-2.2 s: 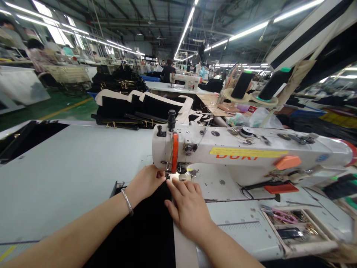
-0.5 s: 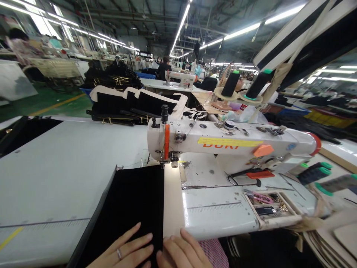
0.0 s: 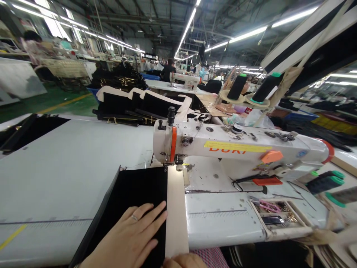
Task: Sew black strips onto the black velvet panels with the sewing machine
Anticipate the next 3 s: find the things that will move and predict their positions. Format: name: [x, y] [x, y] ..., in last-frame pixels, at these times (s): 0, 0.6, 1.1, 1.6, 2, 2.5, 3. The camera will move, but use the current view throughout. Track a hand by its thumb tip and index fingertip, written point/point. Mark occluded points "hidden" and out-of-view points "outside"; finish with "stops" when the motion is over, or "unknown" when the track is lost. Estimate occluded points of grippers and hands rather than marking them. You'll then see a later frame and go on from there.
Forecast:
black velvet panel with strip: [134, 205] [134, 188] [139, 181] [139, 168] [142, 156] [142, 146] [141, 145]
beige rounded panel: [177, 212] [175, 196] [175, 187] [174, 179] [174, 173] [172, 169] [173, 169]
left hand: [152, 240]/[170, 218] [157, 208]/[169, 195] [150, 224]/[166, 227] [152, 202]/[163, 202] [154, 185]/[165, 185] [160, 170]/[165, 172] [159, 170]/[166, 173]

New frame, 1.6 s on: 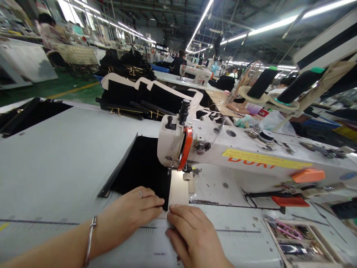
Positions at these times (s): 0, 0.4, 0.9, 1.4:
black velvet panel with strip: [139, 170] [144, 155] [145, 144] [144, 142]
beige rounded panel: [179, 186] [179, 179] [177, 174] [177, 174]
left hand: [151, 212]/[164, 214] [155, 191]/[167, 191] [163, 173]/[168, 176] [161, 172]/[169, 176]
right hand: [172, 230]/[166, 217] [173, 213]/[168, 196] [173, 193]/[170, 177] [173, 195]/[170, 180]

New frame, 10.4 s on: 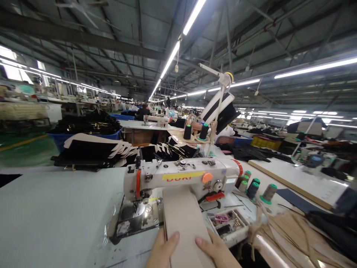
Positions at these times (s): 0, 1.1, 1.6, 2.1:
stack of beige panels: [184, 227] [179, 207] stops
beige rounded panel: hidden [179, 198] [142, 258] [135, 252]
left hand: [181, 230]/[179, 226] [173, 231]/[173, 206] [134, 256]/[128, 231] [134, 234]/[140, 219]
right hand: [199, 237]/[193, 229] [187, 210]/[179, 198] unknown

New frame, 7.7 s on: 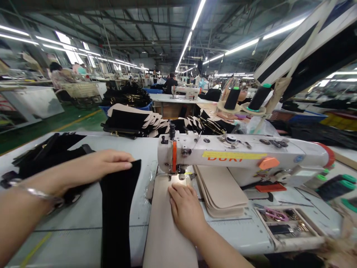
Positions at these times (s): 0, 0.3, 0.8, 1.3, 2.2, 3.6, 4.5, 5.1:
beige rounded panel: [166, 227] [181, 237] [183, 233] [182, 232] [181, 214] [179, 209] [178, 189] [176, 180]
black velvet panel with strip: hidden [146, 228] [149, 222] [149, 225] [144, 217] [143, 202] [146, 178] [147, 164]
right hand: [173, 200]/[168, 189] [174, 199]/[169, 187] [168, 200]/[169, 183] [169, 201]/[168, 185] [168, 265]/[170, 239] [173, 244]/[168, 240] [174, 219]/[169, 209] [173, 201]/[169, 190]

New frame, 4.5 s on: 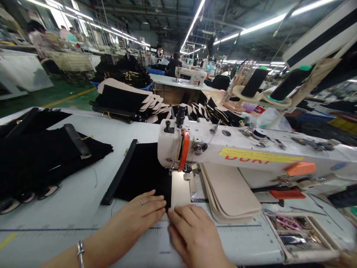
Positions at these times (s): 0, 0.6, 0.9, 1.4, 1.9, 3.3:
beige rounded panel: [181, 190] [178, 178] [178, 173] [178, 175] [177, 174] hidden
black velvet panel with strip: [141, 173] [143, 155] [144, 148] [143, 147] [142, 147] hidden
left hand: [150, 217]/[168, 215] [156, 185]/[169, 186] [160, 178]/[170, 177] [161, 176]/[171, 175] [161, 176]/[173, 175] [160, 154]/[163, 149]
right hand: [174, 225]/[168, 213] [173, 201]/[169, 187] [172, 193]/[170, 180] [173, 191]/[170, 179] [173, 191]/[170, 179] [213, 207]/[217, 180]

